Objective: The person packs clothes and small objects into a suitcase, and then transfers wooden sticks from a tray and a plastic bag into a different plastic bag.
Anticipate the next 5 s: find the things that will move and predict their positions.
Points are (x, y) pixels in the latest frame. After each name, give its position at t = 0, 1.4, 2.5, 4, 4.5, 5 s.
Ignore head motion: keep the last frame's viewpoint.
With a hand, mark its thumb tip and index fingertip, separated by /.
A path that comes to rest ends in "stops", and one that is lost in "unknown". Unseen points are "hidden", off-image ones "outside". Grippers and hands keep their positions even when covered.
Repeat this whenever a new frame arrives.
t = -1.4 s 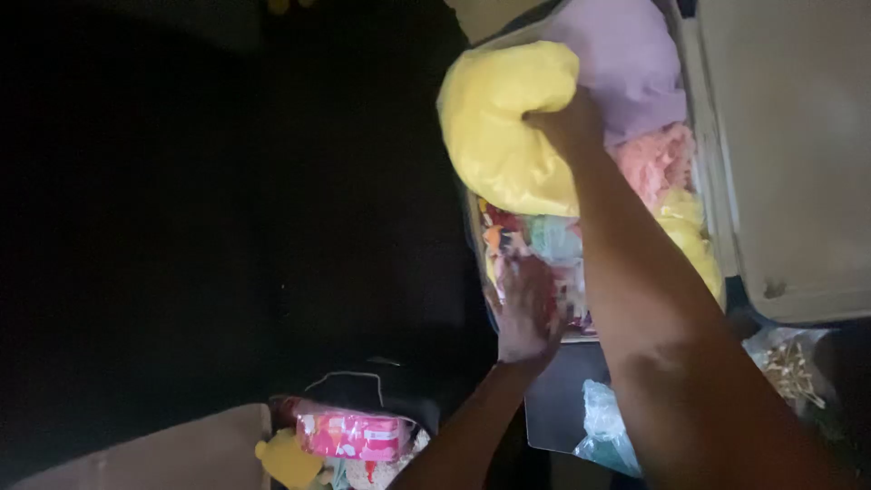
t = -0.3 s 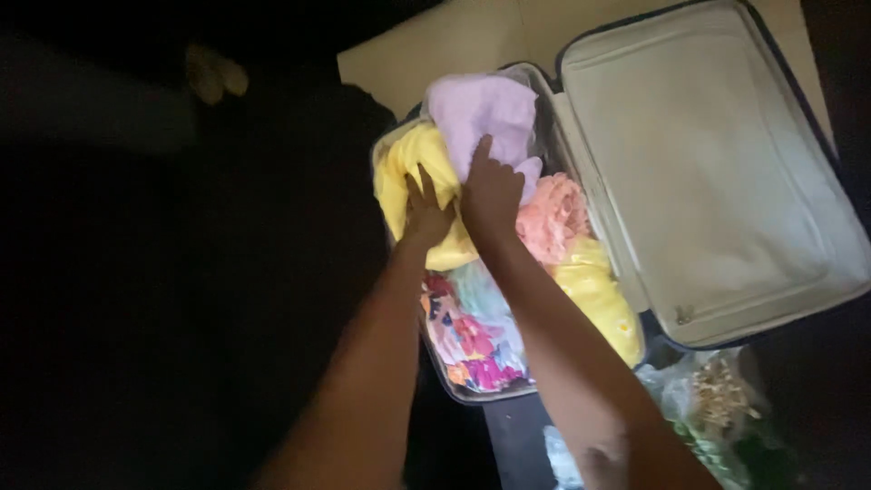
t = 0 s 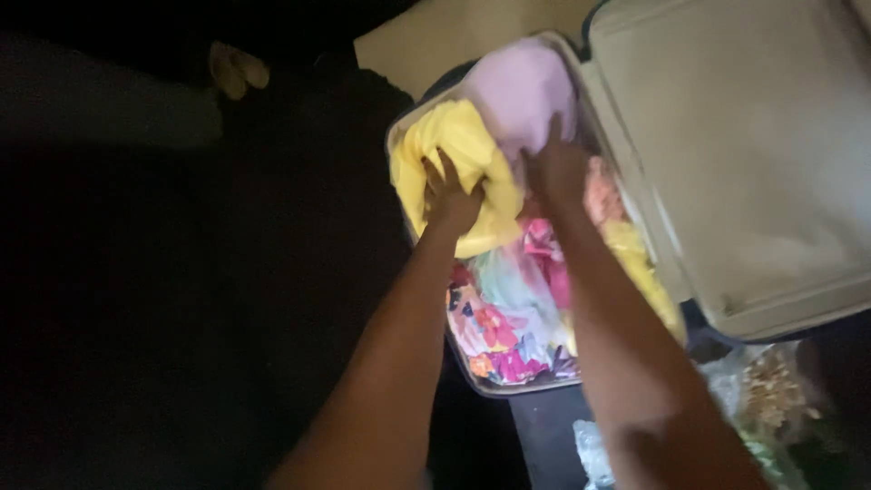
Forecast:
gray fabric suitcase: (533, 220) hidden (576, 350) (524, 297) (545, 287) (545, 290)
plain yellow cloth bundle: (453, 177) (406, 307) stops
lavender cloth bundle: (524, 98) (548, 210) (548, 210) hidden hidden hidden
left hand: (487, 183)/(438, 147) (576, 391)/(531, 344) (563, 379)/(529, 347) (513, 340)/(461, 316) (455, 318)/(440, 330) (445, 312)/(438, 330)

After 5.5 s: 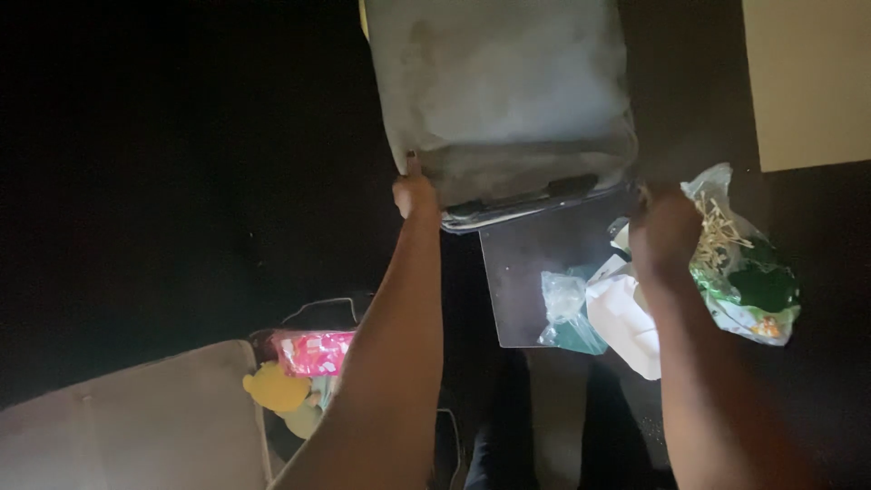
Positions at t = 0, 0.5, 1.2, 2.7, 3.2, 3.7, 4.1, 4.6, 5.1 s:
gray fabric suitcase: (501, 88) (524, 95) (606, 76) (563, 83) (568, 108) (569, 103) (575, 109) (580, 113) (574, 123)
left hand: (415, 156)/(420, 176) (424, 164)/(429, 181) (558, 195)/(549, 179) (388, 123)/(349, 106) (455, 224)/(450, 241) (489, 199)/(501, 217) (475, 196)/(479, 200) (479, 197)/(486, 191) (482, 209)/(494, 209)
right hand: (642, 198)/(644, 195) (524, 240)/(528, 238) (716, 180)/(721, 176) (731, 99)/(713, 102) unknown

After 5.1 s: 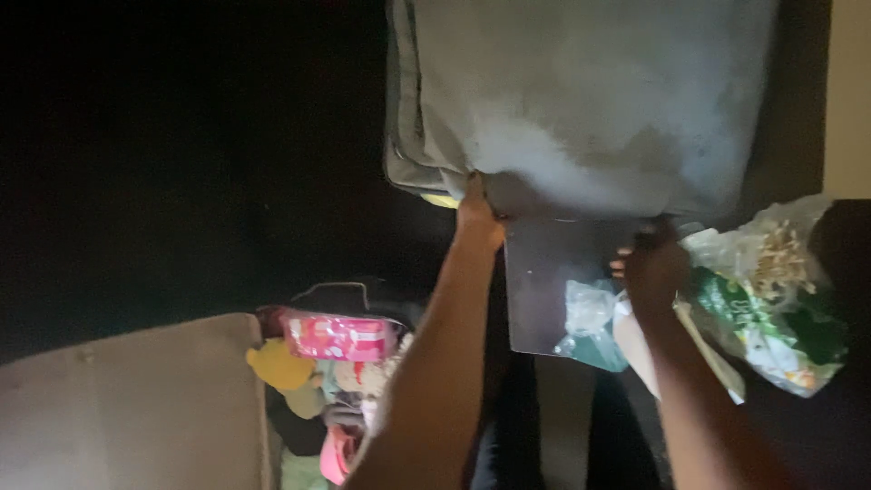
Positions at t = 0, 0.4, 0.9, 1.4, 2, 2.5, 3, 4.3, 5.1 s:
gray fabric suitcase: (574, 98) (588, 97) (573, 101) (582, 103) (593, 99) (639, 101) (635, 91) (627, 112) (603, 150)
left hand: (471, 170)/(484, 176) (457, 166)/(469, 167) (414, 163)/(440, 152) (396, 156)/(389, 146) (487, 214)/(482, 220) (551, 260)/(550, 251) (519, 240)/(519, 241) (452, 165)/(455, 159) (462, 73)/(481, 65)
right hand: (651, 224)/(639, 230) (516, 208)/(514, 208) (486, 219)/(484, 208) (507, 212)/(503, 224) (604, 214)/(614, 196) (632, 219)/(619, 209) (647, 210)/(623, 206) (536, 284)/(541, 298) (480, 240)/(485, 254)

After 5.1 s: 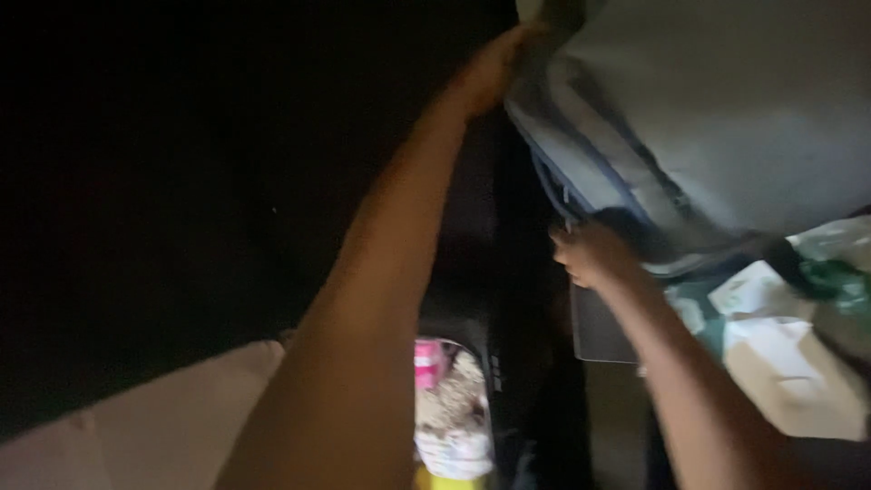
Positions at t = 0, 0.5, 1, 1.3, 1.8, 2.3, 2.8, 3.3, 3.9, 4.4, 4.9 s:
gray fabric suitcase: (708, 116) (700, 123) (715, 102) (730, 79) (719, 40) (712, 18) stops
left hand: (521, 37)/(542, 26) (490, 97)/(508, 69) (473, 141)/(488, 104) (511, 176)/(515, 164) (594, 255)/(579, 237) (775, 317)/(762, 293) (868, 244)/(867, 217) (710, 323)/(678, 302) (692, 338)/(673, 321) outside outside
right hand: (559, 233)/(562, 248) (631, 181)/(634, 196) (633, 162)/(622, 198) (631, 151)/(621, 188) (607, 172)/(598, 187) outside outside outside outside outside outside

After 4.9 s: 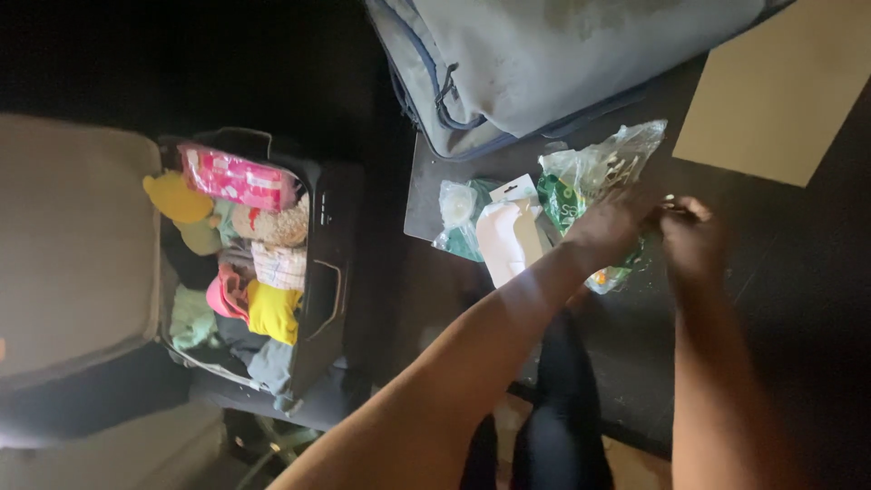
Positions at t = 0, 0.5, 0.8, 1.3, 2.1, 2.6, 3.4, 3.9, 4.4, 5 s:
white cardboard tray: (512, 242) (512, 242) (512, 242) (512, 242) (512, 242) (466, 254) (452, 230) (450, 230) (478, 220) (445, 222)
small bunch of cotton swabs: (670, 206) (562, 194) (471, 231) (444, 259) (485, 286) (482, 290) (486, 274) (488, 263) (509, 258) (488, 256)
bunch of wooden cotton swabs: (616, 169) (616, 169) (616, 169) (616, 169) (616, 169) (616, 169) (616, 169) (616, 169) (593, 181) (556, 194)
left hand: (636, 232)/(659, 191) (550, 222)/(554, 191) (474, 259)/(474, 231) (436, 254)/(447, 241) (476, 273)/(473, 268) (472, 278)/(473, 282) (461, 255)/(461, 241) (460, 246)/(465, 236) (481, 245)/(482, 229) (461, 255)/(464, 238)
right hand: (660, 218)/(659, 210) (559, 206)/(564, 191) (467, 247)/(463, 223) (448, 248)/(447, 241) (470, 293)/(467, 280) (494, 303)/(485, 291) (473, 274)/(461, 268) (501, 263)/(490, 245) (586, 208)/(573, 181) (540, 200)/(538, 211)

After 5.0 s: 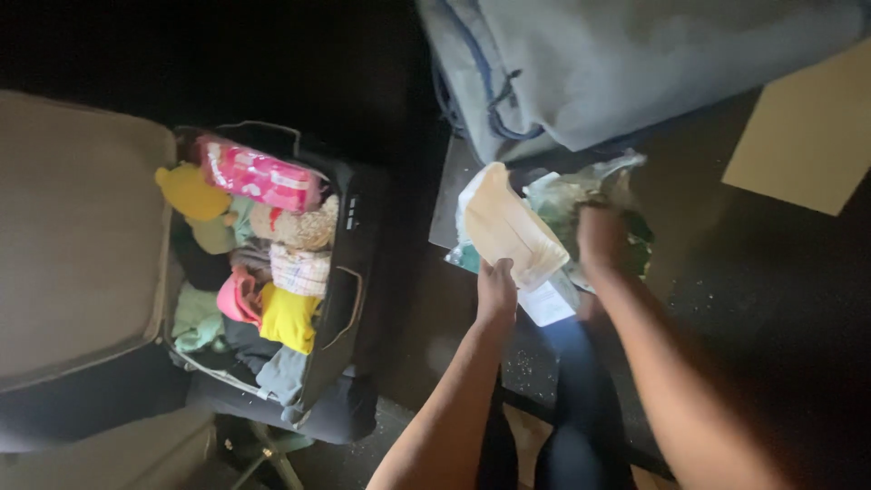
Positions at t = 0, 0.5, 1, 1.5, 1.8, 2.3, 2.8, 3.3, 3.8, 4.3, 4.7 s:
white cardboard tray: (510, 227) (434, 256) (427, 262) (443, 245) (453, 236) (453, 238) (441, 257) (435, 329) outside outside outside
small bunch of cotton swabs: (536, 264) (477, 286) (467, 295) (482, 286) (492, 273) (488, 276) (482, 285) hidden hidden hidden hidden
bunch of wooden cotton swabs: (606, 201) (625, 227) (621, 208) (600, 214) (613, 228) (623, 226) (633, 232) (655, 285) (478, 422) (515, 446) (491, 445)
left hand: (508, 262)/(509, 244) (451, 280)/(448, 257) (441, 292)/(440, 269) (456, 283)/(454, 257) (464, 271)/(463, 248) (463, 271)/(459, 246) (454, 282)/(451, 252) (460, 317)/(448, 266) outside/(413, 422) outside outside
right hand: (588, 207)/(584, 219) (615, 241)/(618, 228) (614, 210)/(620, 198) (594, 213)/(598, 201) (602, 231)/(610, 219) (618, 234)/(614, 217) (639, 231)/(645, 225) (688, 355)/(682, 333) outside outside outside

